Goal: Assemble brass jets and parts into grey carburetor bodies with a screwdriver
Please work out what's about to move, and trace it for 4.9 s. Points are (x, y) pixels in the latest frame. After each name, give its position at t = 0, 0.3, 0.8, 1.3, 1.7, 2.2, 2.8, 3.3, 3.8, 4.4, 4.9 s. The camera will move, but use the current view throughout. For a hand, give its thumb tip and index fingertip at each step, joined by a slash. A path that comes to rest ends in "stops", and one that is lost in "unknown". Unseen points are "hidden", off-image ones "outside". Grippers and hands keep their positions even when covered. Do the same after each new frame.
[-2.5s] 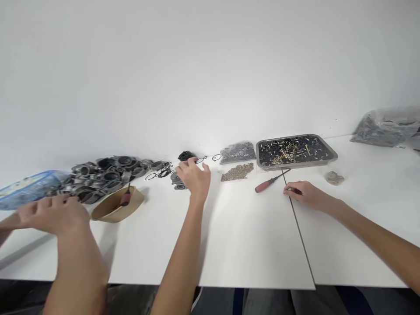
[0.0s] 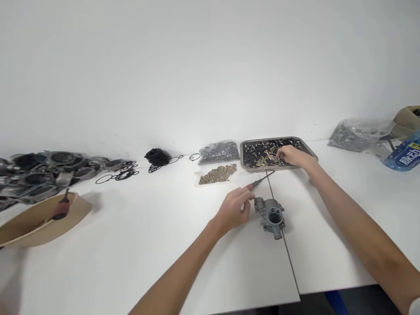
grey carburetor body: (272, 216) (272, 216) (272, 216) (272, 216) (272, 216) (272, 216) (272, 216) (272, 216) (266, 207) (265, 203) (265, 203)
brass shaft: hidden (267, 146) (232, 179) (236, 181) (236, 182) (237, 182) (237, 184) (235, 178) (238, 180) (240, 182) (241, 183)
small black cap fitting: hidden hidden hidden (269, 161) (248, 183) (242, 188) (240, 186) (240, 175) (243, 178) (245, 180) (246, 182)
left hand: (248, 200)/(256, 203) (241, 188)/(245, 183) (241, 179)/(232, 171) (243, 181)/(238, 178) (234, 176)/(229, 173) (237, 178)/(233, 173) (241, 181)/(237, 188) (242, 181)/(238, 176) (244, 182)/(240, 182) (247, 183)/(243, 185) (249, 183)/(243, 188)
right hand: (286, 159)/(278, 160) (268, 149)/(266, 148) (238, 179)/(233, 172) (273, 161)/(269, 159) (256, 182)/(246, 177) (249, 186)/(240, 182) (246, 184)/(239, 178) (249, 186)/(247, 181) (259, 187)/(256, 189) (262, 183)/(260, 184) (262, 183)/(260, 183)

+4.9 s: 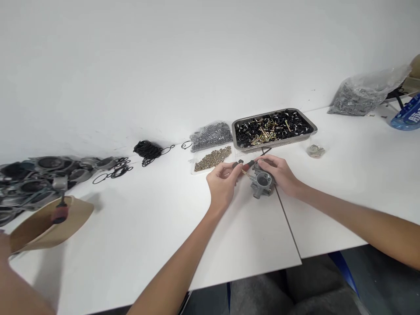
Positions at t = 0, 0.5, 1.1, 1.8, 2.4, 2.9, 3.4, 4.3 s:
grey carburetor body: (262, 181) (264, 179) (267, 184) (267, 195) stops
red-handled screwdriver: (250, 164) (250, 164) (251, 163) (218, 158) (188, 160) (189, 160) (188, 161) (191, 161)
brass shaft: (235, 164) (249, 173) (267, 186) (271, 197) stops
small black cap fitting: (240, 162) (252, 175) (255, 184) (255, 200) stops
round brass valve plate: hidden hidden hidden hidden hidden (316, 136) (280, 156) (268, 174)
left hand: (242, 163)/(237, 169) (252, 173)/(252, 177) (246, 169)/(246, 167) (217, 154)/(218, 155) (183, 155)/(183, 156) (185, 155)/(184, 156) stops
right hand: (257, 161)/(255, 162) (258, 160)/(256, 161) (255, 167)/(253, 170) (305, 127)/(305, 136) unknown

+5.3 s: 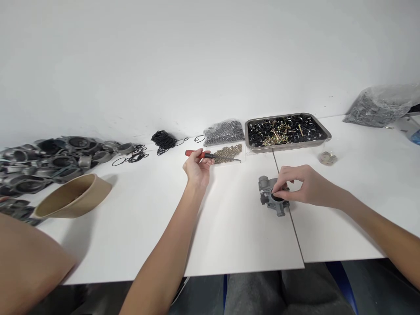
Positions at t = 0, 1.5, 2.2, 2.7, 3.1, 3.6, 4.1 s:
red-handled screwdriver: (207, 156) (236, 160) (237, 158) (257, 128) (258, 130) (255, 131) (265, 139)
left hand: (202, 150)/(202, 150) (229, 154)/(233, 152) (232, 153)/(234, 153) (257, 130)/(246, 106) (274, 147)/(284, 104) (268, 133)/(272, 101) (276, 149)/(287, 108)
right hand: (277, 195)/(275, 196) (272, 175)/(270, 173) (273, 175)/(275, 175) (276, 175)/(279, 173) (275, 182)/(277, 179) (277, 207)/(261, 182) (274, 207)/(261, 195)

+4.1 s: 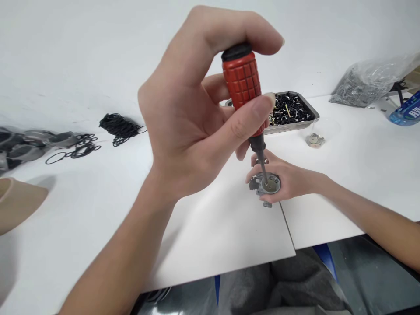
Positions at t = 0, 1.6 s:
red-handled screwdriver: (248, 105) (287, 119)

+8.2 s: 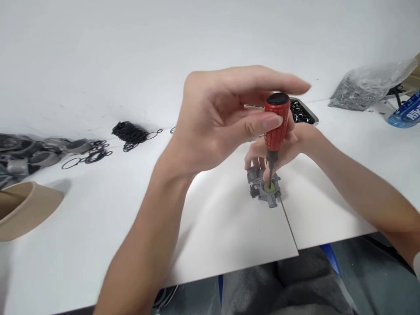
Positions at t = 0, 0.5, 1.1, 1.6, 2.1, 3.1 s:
left hand: (284, 121)/(310, 92) (298, 125)/(301, 95) (296, 133)/(326, 96) (290, 140)/(319, 98) (286, 128)/(320, 94) (288, 127)/(301, 118)

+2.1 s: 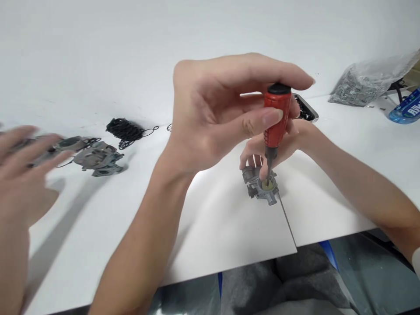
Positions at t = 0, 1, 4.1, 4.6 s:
red-handled screwdriver: (275, 125) (269, 127) (270, 146) (276, 120)
left hand: (284, 122)/(322, 82) (287, 120)/(300, 111) (335, 46)/(290, 111) (331, 47)/(286, 123)
right hand: (262, 181)/(241, 170) (262, 179)/(242, 168) (240, 134)/(256, 135) unknown

